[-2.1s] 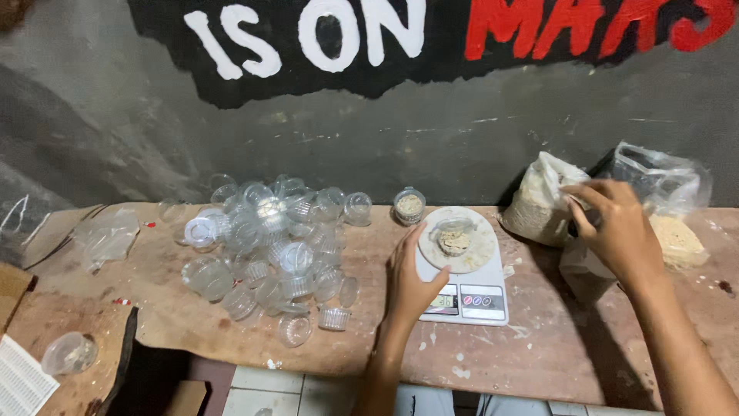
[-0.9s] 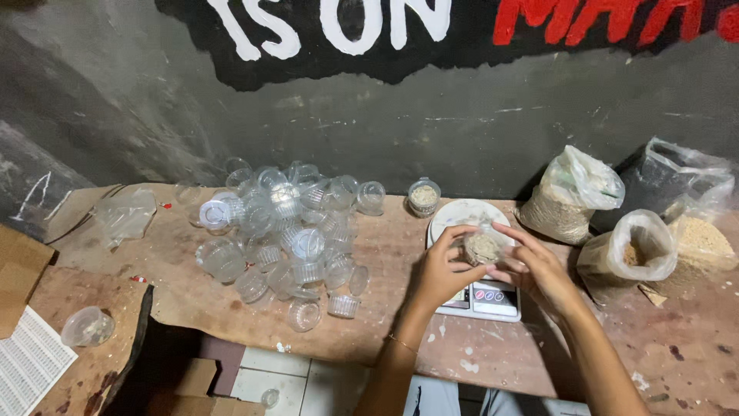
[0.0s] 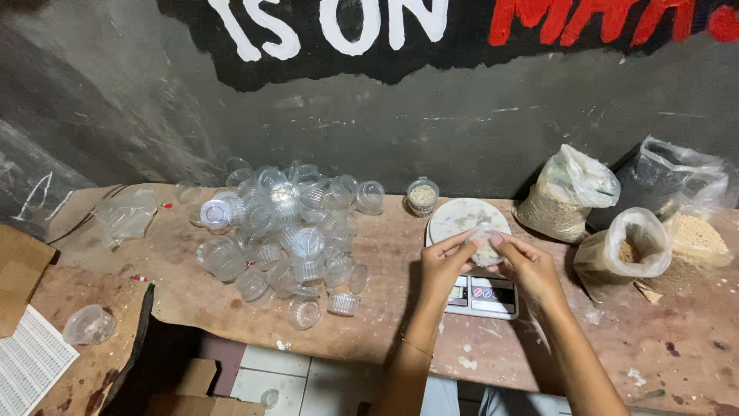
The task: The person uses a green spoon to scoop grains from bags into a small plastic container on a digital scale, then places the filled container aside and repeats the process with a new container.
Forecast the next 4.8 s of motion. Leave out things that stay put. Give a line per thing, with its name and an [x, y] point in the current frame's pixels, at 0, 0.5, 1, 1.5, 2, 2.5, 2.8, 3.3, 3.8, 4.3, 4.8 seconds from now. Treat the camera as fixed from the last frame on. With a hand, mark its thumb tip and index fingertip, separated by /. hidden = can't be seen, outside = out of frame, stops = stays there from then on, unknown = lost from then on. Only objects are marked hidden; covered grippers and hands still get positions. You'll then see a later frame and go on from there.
small clear plastic lidded cup: [485, 247] [424, 179] stops
small clear plastic lidded cup: [369, 196] [369, 196] [369, 196] [376, 193] [383, 203] [452, 252] [468, 244] [470, 231] stops
left hand: [481, 244]/[474, 229] [412, 171]/[412, 166] [407, 166]/[409, 173] [383, 211]/[375, 180] [370, 186]/[365, 182] [452, 237]/[445, 229] [466, 211]/[461, 208] [454, 210]/[447, 198] [447, 220]/[449, 209] [414, 235]/[423, 228] [410, 253]/[420, 248]
right hand: [493, 241]/[491, 235] [519, 248]/[496, 249] [524, 260]/[508, 258] [540, 298]/[524, 293] [539, 300]/[527, 297] [505, 291]/[504, 282] [492, 260]/[494, 247] [489, 236]/[492, 228] [485, 234]/[488, 228] [521, 289]/[511, 290] [512, 308]/[510, 301]

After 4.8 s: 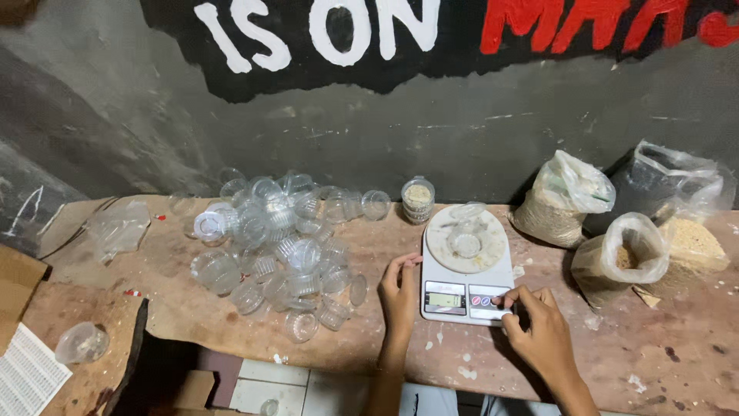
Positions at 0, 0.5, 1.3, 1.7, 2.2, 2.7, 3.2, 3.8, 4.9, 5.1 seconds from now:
green plastic spoon: [590, 193] [590, 193] [599, 178] [589, 167] [584, 165] [590, 167] [589, 169] [593, 175] [606, 183] [619, 183]
right hand: [511, 317]/[509, 310] [513, 316]/[502, 304] [620, 171]/[617, 174] [596, 150]/[598, 160] [589, 152]/[590, 159] [595, 153]/[600, 155] [580, 164]/[596, 165] [603, 167]/[599, 172] [639, 185]/[624, 178] [655, 185]/[644, 180]

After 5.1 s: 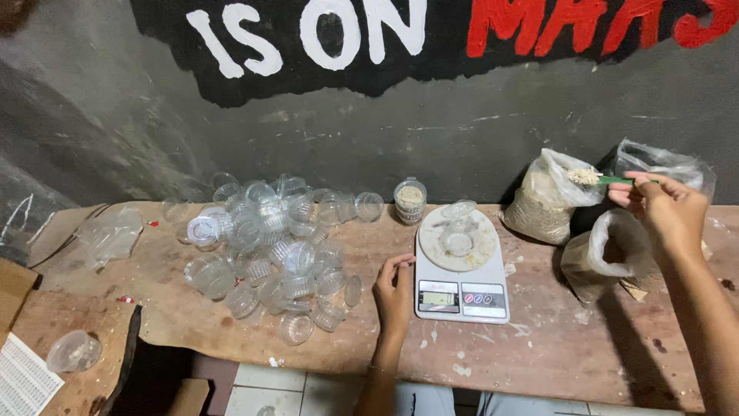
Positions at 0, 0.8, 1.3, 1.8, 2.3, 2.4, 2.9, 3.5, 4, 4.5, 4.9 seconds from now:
green plastic spoon: [603, 179] [539, 212] [482, 232] [493, 221] [572, 169] [569, 164] [572, 167] [577, 176] [588, 175] [615, 174] [562, 193]
left hand: [403, 267]/[411, 258] [427, 245]/[437, 235] [421, 242]/[437, 237] [420, 243]/[434, 237] [396, 260]/[401, 248] [395, 259]/[400, 248] [394, 264]/[400, 252] [392, 263]/[398, 253] [392, 264]/[398, 254] [414, 251]/[426, 241] [431, 247]/[445, 236]
right hand: [637, 180]/[626, 176] [574, 213]/[560, 209] [506, 229]/[497, 223] [518, 237]/[503, 233] [593, 172]/[580, 160] [589, 184]/[572, 167] [585, 156]/[568, 165] [588, 175]/[568, 172] [619, 175]/[598, 168] [656, 181]/[636, 170] [599, 197]/[579, 193]

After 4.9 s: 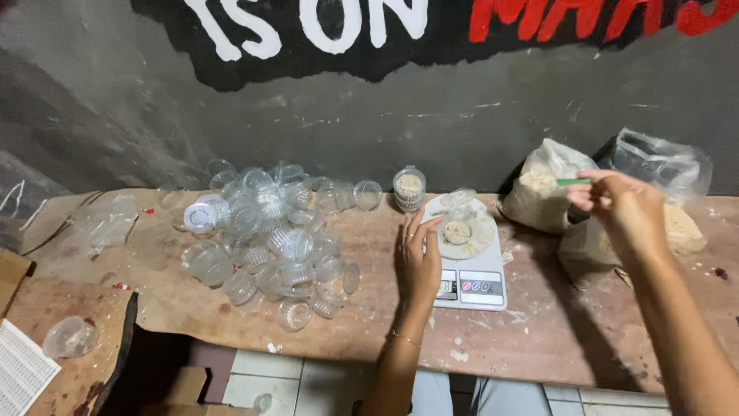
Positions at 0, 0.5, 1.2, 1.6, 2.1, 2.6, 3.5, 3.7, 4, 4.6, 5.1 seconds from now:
green plastic spoon: [562, 181] [485, 219] [482, 216] [483, 212] [513, 206] [574, 161] [581, 165] [588, 169] [604, 172] [554, 197] [479, 218]
left hand: [430, 235]/[444, 224] [430, 238]/[442, 225] [428, 239]/[440, 227] [427, 238]/[438, 228] [420, 241]/[435, 231] [397, 252]/[407, 237] [396, 256]/[404, 242] stops
right hand: [599, 185]/[579, 181] [508, 213]/[493, 210] [504, 214]/[489, 211] [510, 217]/[496, 214] [545, 215]/[532, 210] [582, 165]/[573, 163] [599, 168]/[581, 161] [617, 165]/[600, 163] [644, 177]/[628, 168] [591, 200]/[574, 190] [502, 213]/[488, 210]

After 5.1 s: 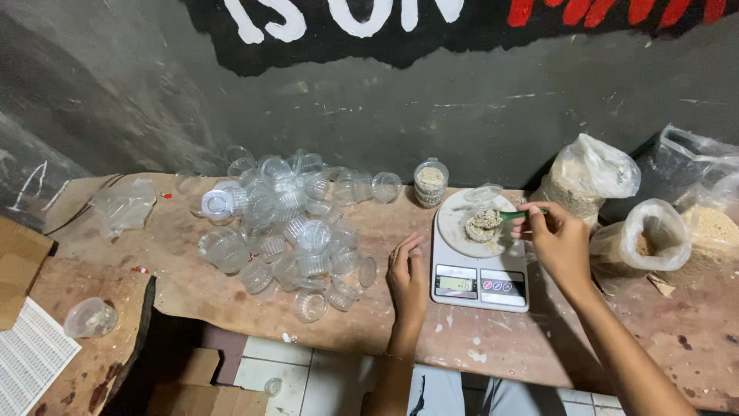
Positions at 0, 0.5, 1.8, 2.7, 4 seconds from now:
green plastic spoon: [505, 215] [510, 210] [614, 170] [650, 159] [511, 212]
right hand: [530, 210]/[515, 207] [537, 211]/[524, 208] [620, 165]/[603, 164] [701, 164]/[681, 154] [545, 210]/[529, 206]

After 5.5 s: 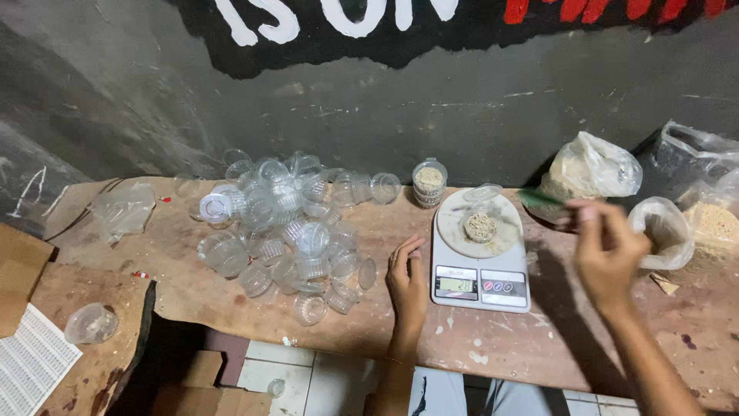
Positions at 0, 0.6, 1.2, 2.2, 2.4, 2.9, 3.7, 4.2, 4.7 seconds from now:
green plastic spoon: [546, 202] [612, 158] [609, 167] [652, 163] [620, 183] [503, 223] [509, 216] [563, 295] [534, 310]
right hand: [588, 207]/[571, 205] [616, 156]/[609, 162] [622, 156]/[606, 160] [711, 167]/[688, 161] [674, 184]/[648, 179] [534, 221]/[519, 218] [538, 229]/[525, 225] [598, 312]/[587, 303] [575, 314]/[559, 312]

